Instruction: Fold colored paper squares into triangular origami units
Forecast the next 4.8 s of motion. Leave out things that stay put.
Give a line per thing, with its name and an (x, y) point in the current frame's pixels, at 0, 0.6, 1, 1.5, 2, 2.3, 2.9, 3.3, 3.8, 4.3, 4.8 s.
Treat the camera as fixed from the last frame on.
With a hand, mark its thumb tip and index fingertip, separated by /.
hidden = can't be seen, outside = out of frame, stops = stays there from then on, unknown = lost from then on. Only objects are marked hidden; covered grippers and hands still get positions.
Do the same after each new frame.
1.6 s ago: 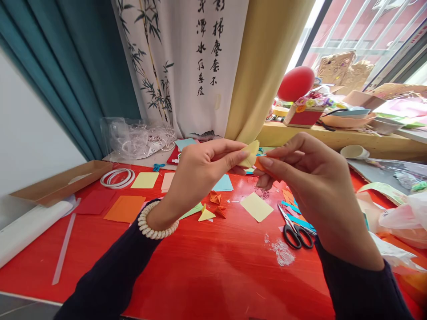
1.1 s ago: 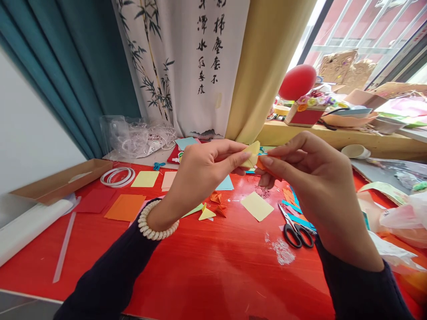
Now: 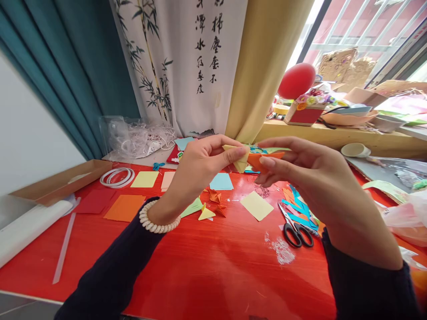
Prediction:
yellow folded triangular paper unit: (240, 157) (242, 159) (242, 160) (242, 163) (246, 156) (247, 157) (243, 157) (236, 157) (235, 157) (234, 160) (205, 192)
orange folded triangular paper unit: (262, 160) (263, 157) (263, 156) (263, 157) (270, 152) (271, 152) (269, 151) (265, 156) (262, 155) (260, 159) (217, 185)
left hand: (251, 149)/(249, 155) (254, 149)/(252, 157) (252, 147)/(246, 160) (252, 151)/(245, 166) (252, 155)/(252, 156) (253, 156)/(255, 157) (255, 160)/(255, 157) (250, 159)/(250, 161) (251, 159)/(249, 163) (251, 162)/(248, 165) (217, 186)/(213, 191)
right hand: (261, 162)/(256, 151) (257, 158)/(255, 165) (260, 156)/(255, 163) (258, 158)/(254, 165) (261, 157)/(257, 158) (261, 157)/(260, 157) (258, 158)/(258, 155) (254, 161)/(255, 159) (259, 162)/(255, 159) (255, 164)/(251, 161) (220, 197)/(220, 192)

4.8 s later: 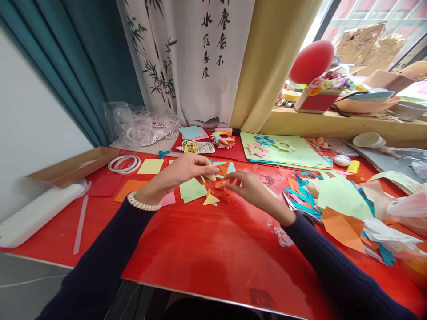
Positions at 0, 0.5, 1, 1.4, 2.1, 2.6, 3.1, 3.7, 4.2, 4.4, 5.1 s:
yellow folded triangular paper unit: (210, 176) (201, 188) (208, 188) (217, 199) (223, 207) (223, 197) (219, 198) (224, 194) (228, 199) stops
orange folded triangular paper unit: (222, 170) (214, 182) (217, 181) (229, 198) (235, 205) (233, 204) (234, 201) (240, 198) (242, 198) (245, 197) (242, 201)
yellow folded triangular paper unit: (210, 199) (210, 199) (217, 226) (222, 228) stops
left hand: (222, 170)/(218, 176) (211, 180)/(211, 181) (213, 176)/(219, 183) (225, 196)/(227, 196) (227, 200)/(226, 206) (224, 191)/(225, 193) (220, 192)/(228, 190) (222, 190)/(225, 186) (229, 199)/(230, 193) (225, 195)/(230, 193) (220, 195)/(227, 201)
right hand: (224, 183)/(224, 179) (222, 202)/(215, 200) (222, 228)/(216, 220) (234, 201)/(231, 202) (231, 205)/(231, 212) (234, 203)/(231, 206) (236, 201)/(234, 205) (239, 199)/(236, 202) (238, 199)/(236, 201) (239, 198)/(239, 202) (236, 205)/(236, 205)

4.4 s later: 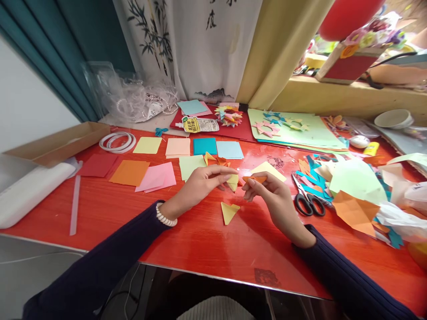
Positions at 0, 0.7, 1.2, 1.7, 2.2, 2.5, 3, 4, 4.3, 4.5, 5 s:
left hand: (233, 177)/(238, 174) (227, 177)/(235, 184) (235, 175)/(236, 180) (235, 175)/(232, 180) (234, 179)/(236, 177) (234, 177)/(237, 169) (236, 185)/(242, 176) (236, 181)/(237, 177) (235, 178)/(237, 174) (236, 180)/(239, 176) (235, 182)/(235, 180)
right hand: (249, 180)/(248, 184) (245, 187)/(245, 187) (244, 188)/(243, 184) (246, 188)/(243, 187) (249, 184)/(245, 186) (248, 184)/(244, 185) (249, 183)/(244, 185) (246, 184)/(244, 188) (249, 182)/(244, 187) (251, 182)/(246, 188) (252, 179)/(246, 178)

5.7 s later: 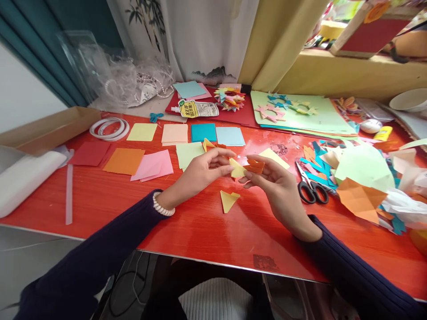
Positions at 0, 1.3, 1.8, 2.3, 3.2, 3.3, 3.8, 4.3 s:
yellow folded triangular paper unit: (237, 169) (229, 159) (211, 143) (231, 169) (258, 171) (252, 177) (268, 159) (254, 177)
orange folded triangular paper unit: (255, 166) (248, 168) (260, 163) (250, 174) (234, 192) (234, 192) (234, 192) hidden
yellow folded triangular paper unit: (228, 200) (228, 200) (228, 200) (228, 200) (222, 197) (221, 197) (203, 147) (226, 164)
orange folded triangular paper unit: (223, 148) (223, 148) (223, 148) (223, 148) (223, 148) (223, 148) (223, 148) (245, 156)
left hand: (235, 166)/(236, 158) (222, 155)/(231, 154) (211, 136)/(211, 147) (232, 163)/(231, 162) (231, 192)/(223, 193) (228, 191)/(228, 190) (208, 147)/(206, 149) (233, 172)/(231, 149)
right hand: (248, 173)/(247, 159) (257, 168)/(249, 162) (259, 166)/(261, 155) (237, 181)/(233, 176) (259, 167)/(271, 174) (253, 171)/(260, 169) (263, 163)/(259, 155) (240, 183)/(256, 146)

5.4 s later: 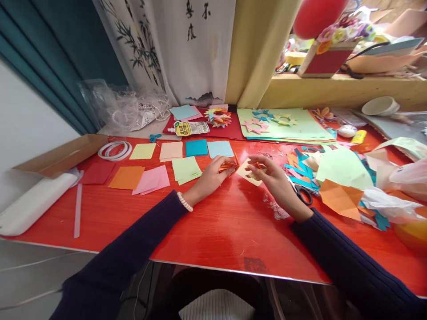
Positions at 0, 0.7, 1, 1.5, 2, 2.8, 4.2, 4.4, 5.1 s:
orange folded triangular paper unit: hidden hidden hidden hidden (246, 172) (241, 174) (217, 168) (211, 163) (212, 163)
yellow folded triangular paper unit: hidden hidden hidden (229, 203) (229, 203) (229, 203) (227, 197) (215, 204) (215, 204)
orange folded triangular paper unit: (229, 165) (236, 177) (236, 174) hidden hidden hidden (228, 185) stops
pale yellow paper square: (248, 172) (243, 185) (247, 178) (224, 188) stops
left hand: (235, 169)/(238, 166) (242, 202)/(244, 168) (241, 184)/(241, 167) (223, 156)/(231, 152) (244, 173)/(242, 172) (240, 176)/(237, 173) (218, 168)/(214, 168) (211, 160)/(210, 161) (210, 160)/(209, 162)
right hand: (251, 169)/(247, 159) (234, 191)/(231, 168) (241, 179)/(236, 171) (240, 184)/(240, 164) (242, 181)/(239, 185) (246, 179)/(241, 186) (232, 208)/(226, 202) (233, 205)/(229, 192) (217, 166)/(220, 166)

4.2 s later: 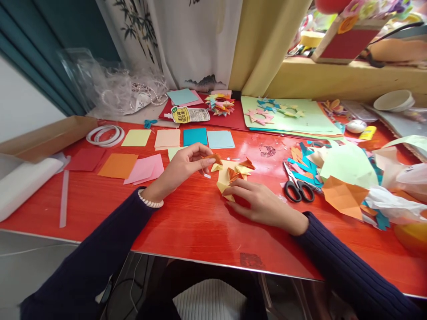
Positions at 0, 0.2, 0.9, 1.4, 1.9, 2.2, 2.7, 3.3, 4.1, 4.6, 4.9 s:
yellow folded triangular paper unit: hidden hidden hidden (230, 161) (225, 163) (223, 165) (232, 167) (238, 165) (243, 173) (243, 170) (241, 168)
orange folded triangular paper unit: (216, 159) (210, 154) (210, 154) (219, 173) (220, 171) (217, 169) (216, 168) (220, 166) (222, 172) (222, 170) (225, 175)
yellow folded triangular paper unit: (225, 191) (211, 198) stops
left hand: (217, 159)/(212, 159) (209, 150)/(208, 151) (208, 150)/(207, 153) (223, 171)/(222, 173) (223, 168)/(221, 170) (218, 162)/(216, 166) (218, 160)/(217, 162) (219, 162)/(222, 161) (221, 173)/(231, 170) (223, 175)/(232, 169) (225, 173)/(230, 171)
right hand: (230, 202)/(223, 195) (231, 199)/(228, 186) (216, 157)/(220, 157) (234, 154)/(238, 146) (231, 161)/(228, 157) (228, 167)/(230, 161) (229, 166)/(227, 167) (236, 169)/(234, 163) (240, 177)/(234, 173) (240, 175)/(235, 172) (237, 171)/(235, 175)

